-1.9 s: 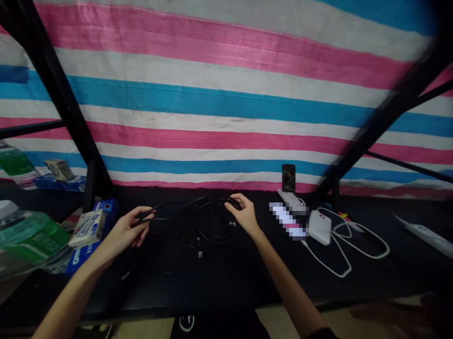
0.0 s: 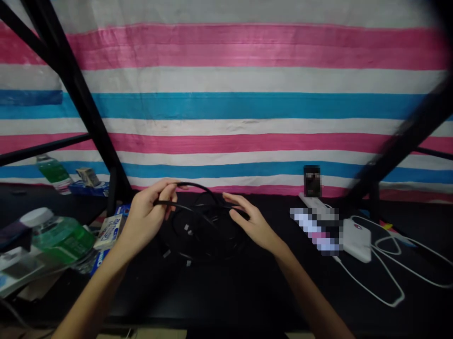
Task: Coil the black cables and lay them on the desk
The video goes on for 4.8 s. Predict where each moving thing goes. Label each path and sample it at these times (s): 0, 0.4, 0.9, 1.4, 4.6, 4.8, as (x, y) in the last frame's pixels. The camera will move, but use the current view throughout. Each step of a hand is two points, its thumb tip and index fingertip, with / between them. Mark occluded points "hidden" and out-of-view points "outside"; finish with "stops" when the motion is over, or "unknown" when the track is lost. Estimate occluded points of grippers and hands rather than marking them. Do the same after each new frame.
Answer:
black cable: (190, 218) (183, 207) (215, 215) (210, 222) hidden hidden
black cable: (216, 231) (222, 224) (236, 217) (228, 220) (252, 235) (250, 232)
left hand: (176, 185)/(183, 195) (157, 177)/(164, 183) (193, 207)/(191, 205) (199, 207)/(193, 185) unknown
right hand: (228, 213)/(223, 197) (243, 214)/(238, 218) (265, 190)/(259, 196) (245, 207)/(240, 197) (267, 208)/(271, 222) (259, 216)/(264, 225)

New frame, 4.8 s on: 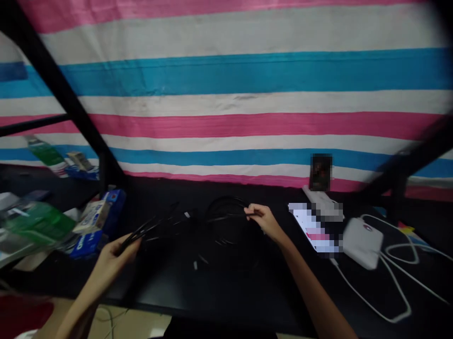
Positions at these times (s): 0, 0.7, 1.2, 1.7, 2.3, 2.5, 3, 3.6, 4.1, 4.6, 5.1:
black cable: hidden (153, 236) (126, 245) (144, 248) (146, 253) (151, 246) (158, 247) (157, 250) (166, 236) (160, 232) (153, 234)
black cable: (230, 226) (207, 228) (216, 231) (218, 224) (218, 224) (218, 224) (219, 215) (222, 222) (220, 218) (230, 203) (228, 215)
right hand: (244, 209)/(249, 219) (170, 279)/(177, 222) (244, 197)/(244, 202) (232, 193)/(234, 180) (190, 236)/(186, 232) (197, 227)/(194, 227) (207, 212)/(199, 209) (187, 238)/(181, 228) (210, 211)/(208, 198) (263, 179)/(262, 178) (293, 165)/(292, 161)

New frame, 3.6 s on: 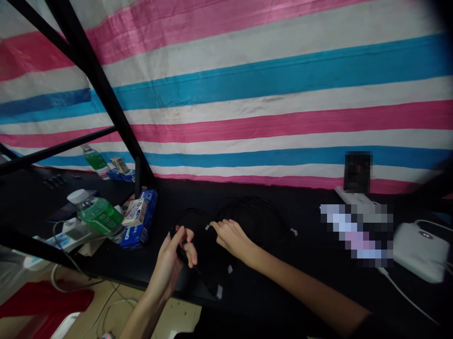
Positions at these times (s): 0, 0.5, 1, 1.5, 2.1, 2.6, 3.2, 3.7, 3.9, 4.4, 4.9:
black cable: (198, 243) (211, 229) (196, 228) (187, 230) (191, 234) (190, 247) (203, 246) (182, 240) (186, 228) (197, 233) (179, 233)
black cable: (251, 221) (253, 217) (260, 202) (258, 215) (252, 219) (247, 216) (243, 208) (262, 204) (258, 209) (254, 210) (263, 217)
left hand: (191, 225)/(191, 239) (190, 221)/(190, 230) (176, 223)/(171, 220) (164, 227)/(159, 216) (200, 216)/(203, 203) (190, 214)/(193, 211) (193, 216)/(196, 208) (158, 214)/(159, 210) (166, 209)/(167, 207) (226, 245)/(226, 234) (205, 223)/(205, 215)
right hand: (218, 235)/(211, 226) (245, 209)/(241, 197) (298, 177)/(296, 177) (332, 163)/(329, 159) (239, 187)/(232, 175) (207, 205)/(208, 203) (228, 171)/(229, 171) (280, 158)/(278, 158) (262, 174)/(261, 175) (262, 184)/(261, 183) (314, 191)/(309, 191)

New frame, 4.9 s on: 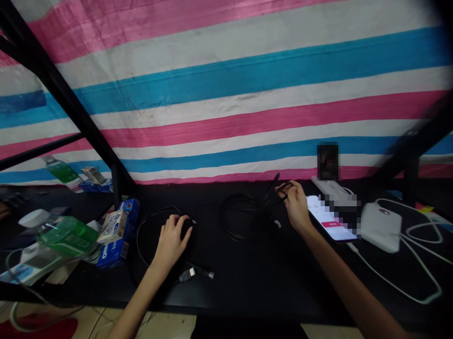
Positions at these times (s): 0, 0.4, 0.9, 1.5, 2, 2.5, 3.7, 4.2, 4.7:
black cable: (163, 243) (165, 242) (165, 242) (155, 252) (151, 252) (171, 241) (164, 237) (161, 243) (162, 243)
black cable: (248, 214) (250, 210) (232, 212) (215, 219) (219, 211) (273, 210) (243, 215) stops
left hand: (191, 228)/(190, 219) (237, 202)/(244, 200) (213, 217)/(209, 201) (189, 225)/(187, 212) (185, 226)/(187, 215) (173, 221)/(177, 217) (146, 209)/(148, 208) (153, 216)/(150, 222) (149, 226)/(145, 222)
right hand: (291, 184)/(287, 184) (269, 192)/(266, 189) (245, 212)/(245, 198) (221, 202)/(223, 195) (228, 180)/(224, 180) (297, 150)/(280, 155) (260, 202)/(251, 195) (248, 189)/(241, 185) (247, 192)/(232, 173)

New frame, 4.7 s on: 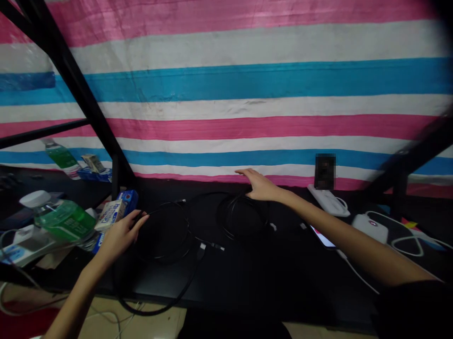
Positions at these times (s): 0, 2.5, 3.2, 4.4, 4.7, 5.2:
black cable: (161, 235) (221, 216) stops
black cable: (243, 217) (243, 216) (257, 221) (251, 219) (250, 225) (250, 229)
right hand: (247, 193)/(234, 173) (267, 200)/(263, 191) (272, 198)/(263, 196) (275, 195)/(255, 199) (264, 203)/(255, 202) (256, 214)/(253, 203)

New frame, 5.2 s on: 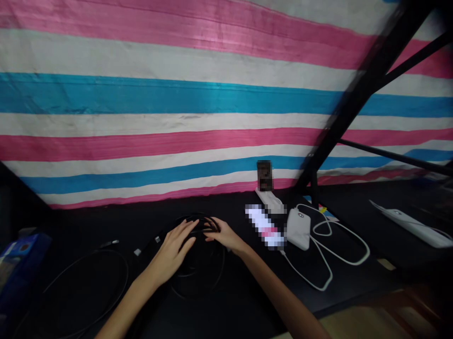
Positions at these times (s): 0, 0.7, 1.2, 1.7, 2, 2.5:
black cable: (195, 252) (193, 253) (191, 240) (187, 238) (194, 246) (180, 240)
left hand: (192, 240)/(197, 222) (152, 265)/(149, 229) (155, 237)/(170, 230) (149, 217)/(156, 206) (175, 233)/(164, 215) (165, 231)/(161, 223)
right hand: (202, 233)/(201, 220) (211, 214)/(204, 215) (212, 214)/(204, 217) (210, 219)/(204, 220) (206, 224)/(205, 222) (205, 225)/(198, 226)

